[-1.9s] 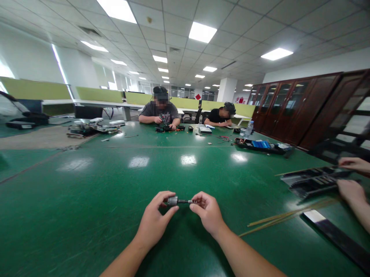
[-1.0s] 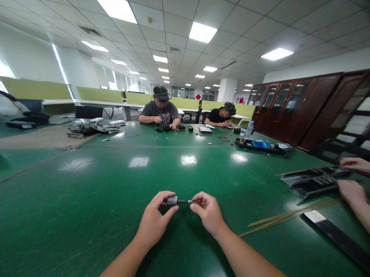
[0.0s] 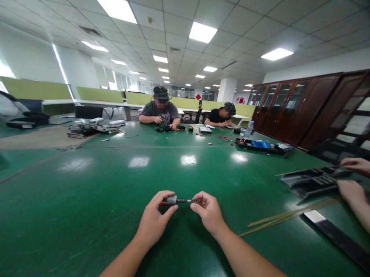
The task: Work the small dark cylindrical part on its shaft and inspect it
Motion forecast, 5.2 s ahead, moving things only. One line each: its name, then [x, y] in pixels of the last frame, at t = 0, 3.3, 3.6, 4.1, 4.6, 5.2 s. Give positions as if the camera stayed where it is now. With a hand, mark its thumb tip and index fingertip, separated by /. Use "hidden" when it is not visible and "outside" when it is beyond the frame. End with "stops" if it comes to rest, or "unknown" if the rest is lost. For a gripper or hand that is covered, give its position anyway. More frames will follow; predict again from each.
metal rotor with dark shaft: hidden hidden hidden hidden [144, 206] [175, 205]
small dark cylindrical sleeve: hidden hidden hidden hidden [148, 203] [184, 205]
right hand: [192, 205]/[193, 202] [192, 203]/[184, 203] [192, 203]/[185, 203] [191, 204]/[185, 203] [190, 207]/[184, 200] [188, 215]/[186, 197]

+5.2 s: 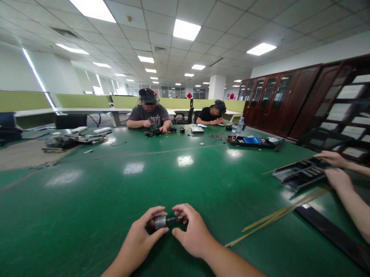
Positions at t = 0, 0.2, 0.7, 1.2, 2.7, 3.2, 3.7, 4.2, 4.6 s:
left hand: [165, 227]/[165, 210] [166, 229]/[167, 212] [167, 230]/[167, 211] [167, 231]/[167, 211] [166, 230]/[167, 213] [166, 230]/[166, 213] [166, 230]/[168, 217] stops
right hand: [177, 232]/[173, 211] [175, 230]/[172, 217] [175, 229]/[172, 218] [174, 228]/[172, 222] stops

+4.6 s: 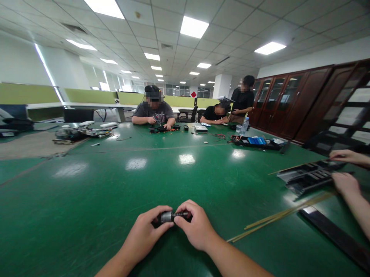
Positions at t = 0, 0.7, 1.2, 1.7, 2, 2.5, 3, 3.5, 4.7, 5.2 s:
small dark cylindrical sleeve: [179, 215] [179, 214] [179, 213] [180, 213] [180, 212] [180, 212] [181, 211] [182, 211] stops
right hand: [179, 218]/[178, 215] [179, 218]/[178, 215] [179, 218]/[178, 215] [180, 217]/[179, 214] [180, 216]/[179, 214] [180, 214]/[179, 215] [181, 215]/[179, 213] [181, 214]/[180, 212] [183, 212]/[181, 210] [183, 211]/[181, 210]

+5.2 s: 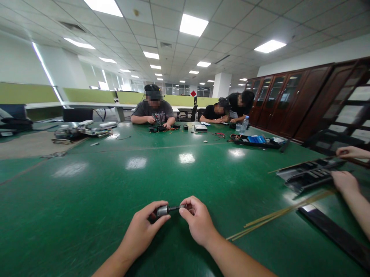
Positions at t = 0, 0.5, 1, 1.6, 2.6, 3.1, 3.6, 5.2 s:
right hand: [182, 209]/[181, 208] [183, 209]/[181, 207] [183, 208]/[181, 207] [183, 208]/[182, 206] [191, 211]/[186, 204] [191, 211]/[185, 204] [190, 219]/[182, 215] [184, 203]/[172, 221]

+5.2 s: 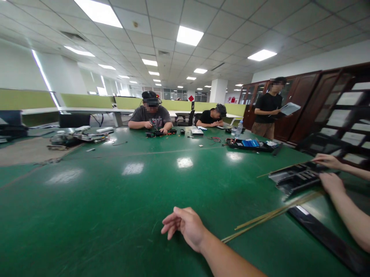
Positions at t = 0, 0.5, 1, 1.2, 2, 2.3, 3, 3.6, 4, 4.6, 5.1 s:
metal rotor with dark shaft: hidden hidden hidden [155, 209] [159, 221] stops
small dark cylindrical sleeve: hidden hidden hidden [161, 204] [169, 219] stops
right hand: [176, 207]/[164, 225] [174, 210]/[164, 228] [164, 235]/[164, 213] [172, 223]/[173, 202] [169, 224]/[166, 218] [168, 225]/[165, 221] [168, 224]/[165, 221] stops

